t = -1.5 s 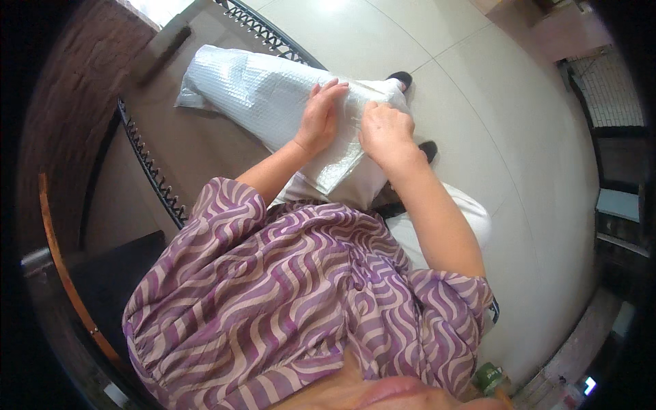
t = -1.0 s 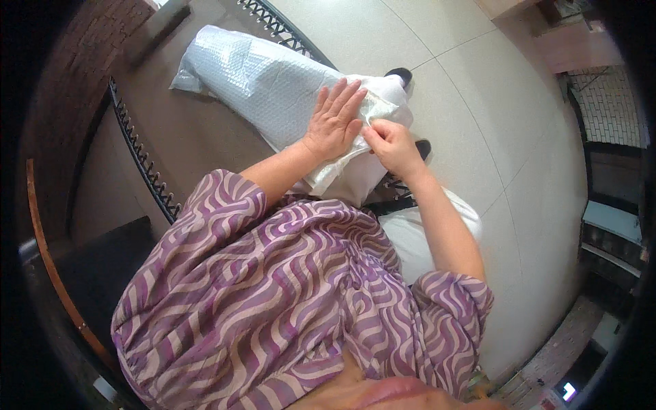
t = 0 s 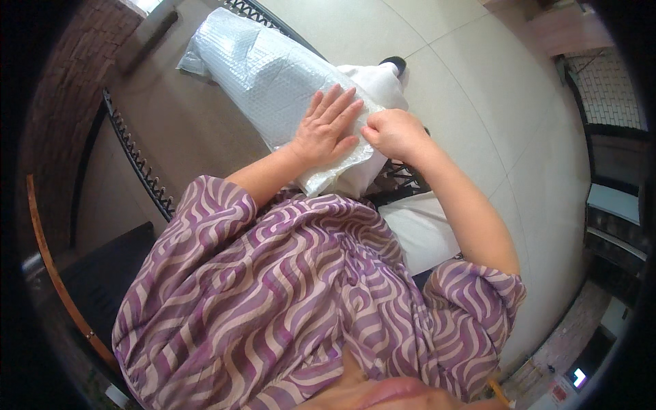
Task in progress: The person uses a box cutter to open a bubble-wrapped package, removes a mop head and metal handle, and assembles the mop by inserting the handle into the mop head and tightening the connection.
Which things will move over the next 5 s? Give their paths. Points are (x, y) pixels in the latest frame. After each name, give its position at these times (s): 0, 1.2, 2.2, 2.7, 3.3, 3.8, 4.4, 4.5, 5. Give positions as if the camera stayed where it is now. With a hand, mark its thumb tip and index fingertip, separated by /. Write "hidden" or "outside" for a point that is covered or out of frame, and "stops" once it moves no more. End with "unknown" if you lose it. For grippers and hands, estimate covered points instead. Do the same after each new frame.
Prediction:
white bubble mailer bag: (279, 87) (268, 83) (274, 89) (283, 108) (323, 69) (251, 72) (297, 115) (303, 119) (292, 136)
left hand: (354, 137)/(360, 102) (341, 76)/(343, 65) (338, 125)/(335, 117) (348, 110)/(353, 109) (347, 109)/(364, 113) (340, 129)/(346, 123) (296, 105)/(306, 105) (292, 109)/(304, 109) (364, 232)/(390, 232)
right hand: (366, 129)/(377, 135) (381, 173)/(389, 188) (372, 139)/(368, 121) (374, 131)/(371, 119) (397, 130)/(398, 129) (354, 145)/(357, 116) (333, 166)/(325, 141) (346, 171)/(337, 146) (317, 153)/(312, 136)

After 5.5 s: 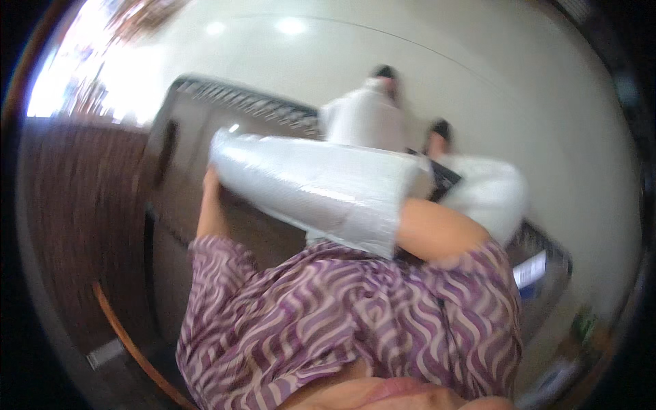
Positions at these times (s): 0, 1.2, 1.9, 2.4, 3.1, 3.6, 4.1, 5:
white bubble mailer bag: (313, 184) (260, 151) (240, 178) (244, 175) (208, 172) (227, 182) (230, 152) (144, 150)
blue mop head with gray strands: hidden (413, 198) (406, 212) (401, 204) stops
silver metal pole section: hidden (456, 182) (493, 168) (509, 188) (516, 124) (498, 111) (481, 115) (483, 93)
silver metal pole section: hidden (450, 191) (478, 166) (487, 179) (498, 129) (475, 124) (460, 125) (458, 114)
left hand: (214, 159)/(217, 161) (147, 169)/(150, 174) (146, 195)/(138, 199) (252, 205)/(257, 183) (359, 78)/(361, 57) (218, 193)/(204, 213) (209, 174)/(215, 182) (109, 169)/(109, 175)
right hand: (325, 180)/(317, 165) (491, 215)/(489, 194) (518, 252)/(525, 236) (508, 261)/(513, 245) (504, 199)/(502, 183) (502, 189)/(496, 179) (479, 183)/(475, 170) (471, 168)/(469, 155)

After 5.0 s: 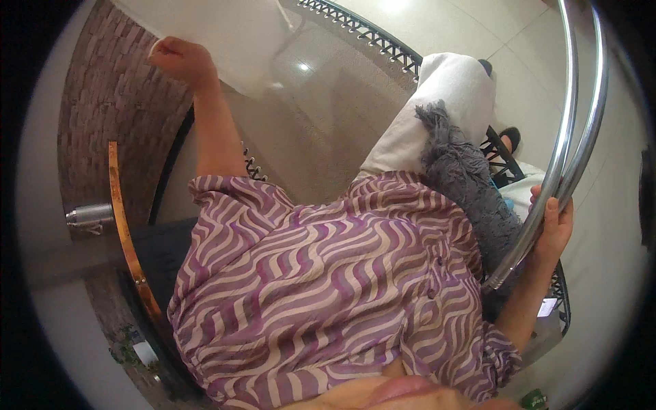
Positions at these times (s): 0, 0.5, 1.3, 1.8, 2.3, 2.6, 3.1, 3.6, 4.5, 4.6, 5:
white bubble mailer bag: (220, 31) (206, 20) (280, 104) (257, 109) stops
blue mop head with gray strands: (472, 190) (472, 190) (472, 190) (472, 190) (472, 190) (472, 190) (472, 190) (472, 190) (499, 176) (500, 166) (439, 88)
silver metal pole section: (589, 133) (591, 139) (565, 141) (439, 115) (467, 160) (474, 144) (500, 135) (572, 202) (596, 253) (606, 242) (566, 138)
silver metal pole section: (564, 138) (565, 148) (547, 143) (409, 124) (358, 92) (332, 97) (293, 99) stops
left hand: (171, 37)/(169, 44) (148, 33)/(150, 36) (316, 112)/(314, 98) (361, 138)/(362, 140) (330, 57)/(336, 61) (330, 55)/(320, 50) (480, 90)/(486, 89) (467, 121)/(477, 106) (462, 161)/(475, 155) (460, 147)/(476, 141) (410, 82)/(420, 68)
right hand: (552, 197)/(551, 185) (554, 205)/(550, 191) (541, 199)/(543, 182) (453, 174)/(448, 159) (471, 134)/(455, 134) (483, 119)/(471, 121) (498, 213)/(509, 185) (545, 236)/(548, 227) (537, 277)/(541, 277) (537, 278)/(541, 278) (518, 184)/(527, 174)

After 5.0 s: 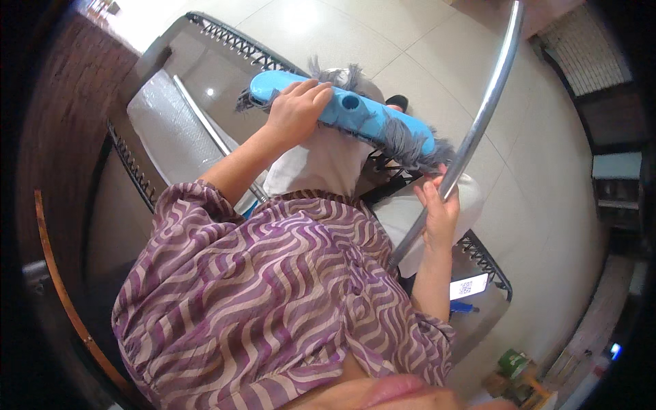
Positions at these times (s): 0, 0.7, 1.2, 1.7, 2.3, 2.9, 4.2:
blue mop head with gray strands: (348, 110) (348, 110) (345, 130) (299, 41) (245, 18) (237, 9) (253, 45)
silver metal pole section: (474, 138) (469, 141) (462, 125) (464, 83) (364, 144) (351, 151) (512, 215)
left hand: (320, 105)/(330, 91) (324, 124)/(349, 97) (329, 127)/(340, 161) (313, 43)/(337, 59) (260, 9)/(292, 12) (259, 14)/(291, 24) (297, 39)/(315, 47)
right hand: (429, 185)/(437, 175) (430, 167)/(437, 167) (411, 184)/(421, 182) (423, 210)/(429, 201) (398, 254)/(411, 249) (388, 267)/(393, 264) (546, 219)/(532, 221)

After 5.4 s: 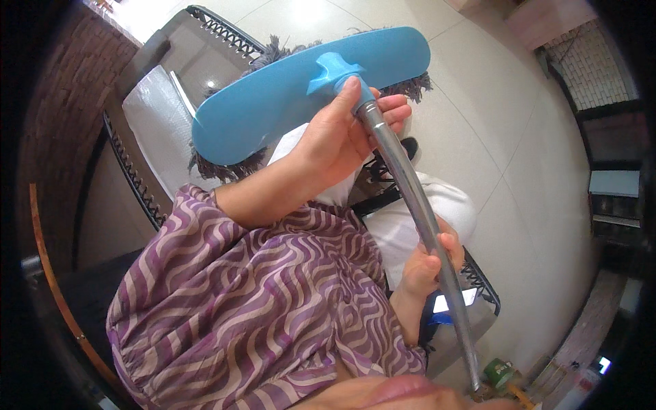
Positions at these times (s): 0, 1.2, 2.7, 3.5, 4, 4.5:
blue mop head with gray strands: (320, 84) (325, 71) (246, 108) stops
silver metal pole section: (428, 231) (427, 228) (413, 196) (397, 180) (463, 179) (472, 229)
silver metal pole section: (188, 105) (188, 105) (188, 105) (87, 77) (356, 53) (361, 57)
left hand: (346, 78)/(377, 95) (345, 78)/(378, 92) (209, 102)/(201, 107) (88, 53)/(99, 55) (335, 15)/(335, 19) (356, 41)/(359, 45)
right hand: (434, 264)/(445, 234) (434, 249)/(446, 227) (435, 233)/(438, 213) (421, 218)/(422, 195) (478, 191)/(473, 164) (485, 261)/(485, 234)

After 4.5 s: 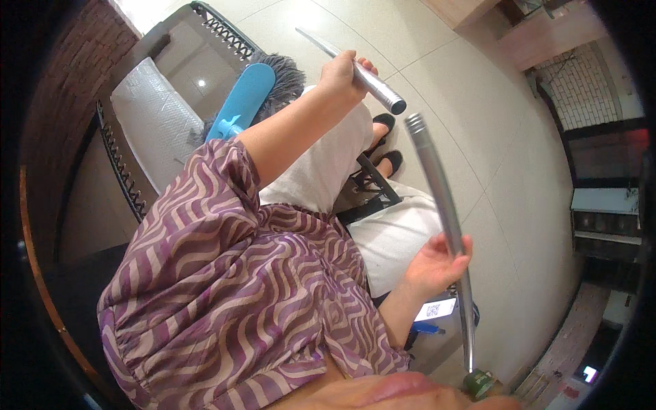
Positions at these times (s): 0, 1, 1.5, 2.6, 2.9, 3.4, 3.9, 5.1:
silver metal pole section: (453, 234) (434, 236) (460, 249) (442, 230) (444, 262) (446, 261) (433, 265) (470, 207)
silver metal pole section: (354, 69) (333, 49) (333, 31) (392, 160) (360, 94) (337, 77) (354, 62) (386, 54)
left hand: (351, 53)/(353, 57) (339, 38)/(335, 41) (348, 50)/(339, 49) (379, 151)/(395, 168) (363, 64)/(362, 75) (331, 50)/(330, 57) (355, 35)/(356, 45) (410, 75)/(411, 84)
right hand: (467, 263)/(466, 239) (441, 270)/(454, 246) (483, 280)/(479, 260) (447, 222)/(443, 204) (459, 292)/(459, 268) (463, 293)/(460, 268) (427, 276)/(442, 256) (479, 232)/(499, 210)

